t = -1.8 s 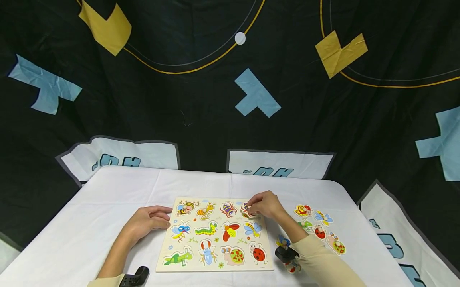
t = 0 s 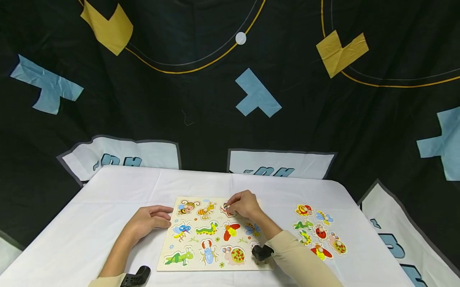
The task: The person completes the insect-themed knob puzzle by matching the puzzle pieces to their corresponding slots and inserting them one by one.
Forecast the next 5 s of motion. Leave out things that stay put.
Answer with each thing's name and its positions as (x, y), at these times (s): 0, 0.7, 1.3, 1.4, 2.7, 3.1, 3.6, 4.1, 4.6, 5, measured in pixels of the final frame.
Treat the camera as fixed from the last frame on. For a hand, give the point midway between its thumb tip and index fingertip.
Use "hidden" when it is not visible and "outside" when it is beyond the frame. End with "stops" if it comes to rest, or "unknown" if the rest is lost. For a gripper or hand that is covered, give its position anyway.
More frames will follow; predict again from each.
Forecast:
right hand: (222, 206) (222, 207) (222, 207) (222, 207) (227, 206) (239, 203) (256, 201) (269, 199) (283, 198) (292, 202)

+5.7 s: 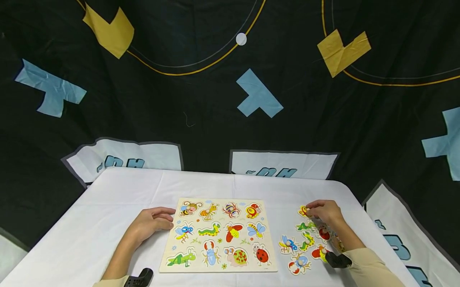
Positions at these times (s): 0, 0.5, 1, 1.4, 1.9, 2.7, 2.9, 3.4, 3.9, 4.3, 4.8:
red and yellow bee puzzle piece: (307, 211) (307, 212) (307, 211) (305, 211) (300, 210) (284, 209) (279, 209) (270, 209) (261, 210) (255, 211) (253, 211)
right hand: (301, 208) (301, 209) (301, 209) (301, 207) (295, 206) (279, 204) (274, 204) (265, 205) (257, 207) (253, 208) (249, 208)

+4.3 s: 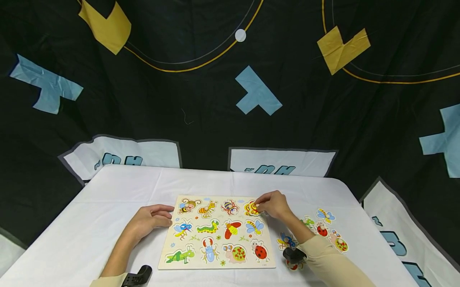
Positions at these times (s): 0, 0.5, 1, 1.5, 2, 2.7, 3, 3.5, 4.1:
right hand: (251, 205) (248, 205) (246, 205) (245, 206) (246, 206) (251, 206) (254, 207) (263, 215) (272, 225)

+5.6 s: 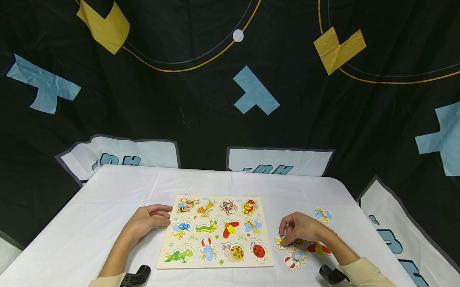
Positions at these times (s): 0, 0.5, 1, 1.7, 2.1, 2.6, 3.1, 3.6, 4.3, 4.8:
blue mosquito puzzle piece: (283, 241) (283, 241) (281, 238) (269, 231) (259, 229) (246, 228) (232, 225) (219, 225) (198, 226) (188, 229)
right hand: (275, 238) (275, 238) (273, 234) (263, 228) (254, 226) (241, 223) (227, 221) (213, 221) (194, 222) (184, 225)

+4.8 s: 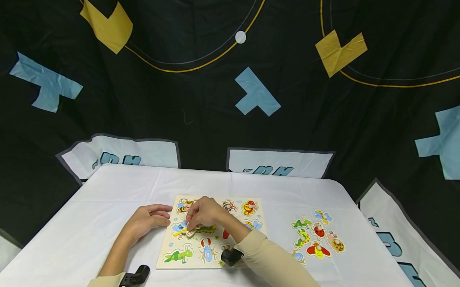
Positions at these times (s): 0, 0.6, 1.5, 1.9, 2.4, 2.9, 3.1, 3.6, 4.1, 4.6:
blue mosquito puzzle piece: (188, 230) (180, 230) stops
right hand: (184, 225) (176, 226) (174, 229) (174, 228) (174, 228) (175, 229) (175, 228) (184, 223) (198, 217) (215, 214)

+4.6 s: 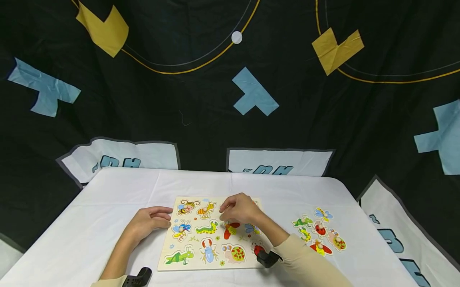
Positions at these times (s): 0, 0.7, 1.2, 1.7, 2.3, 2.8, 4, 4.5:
right hand: (215, 215) (236, 213) (253, 213) (267, 216) (283, 225) (291, 229) (296, 236) (296, 236)

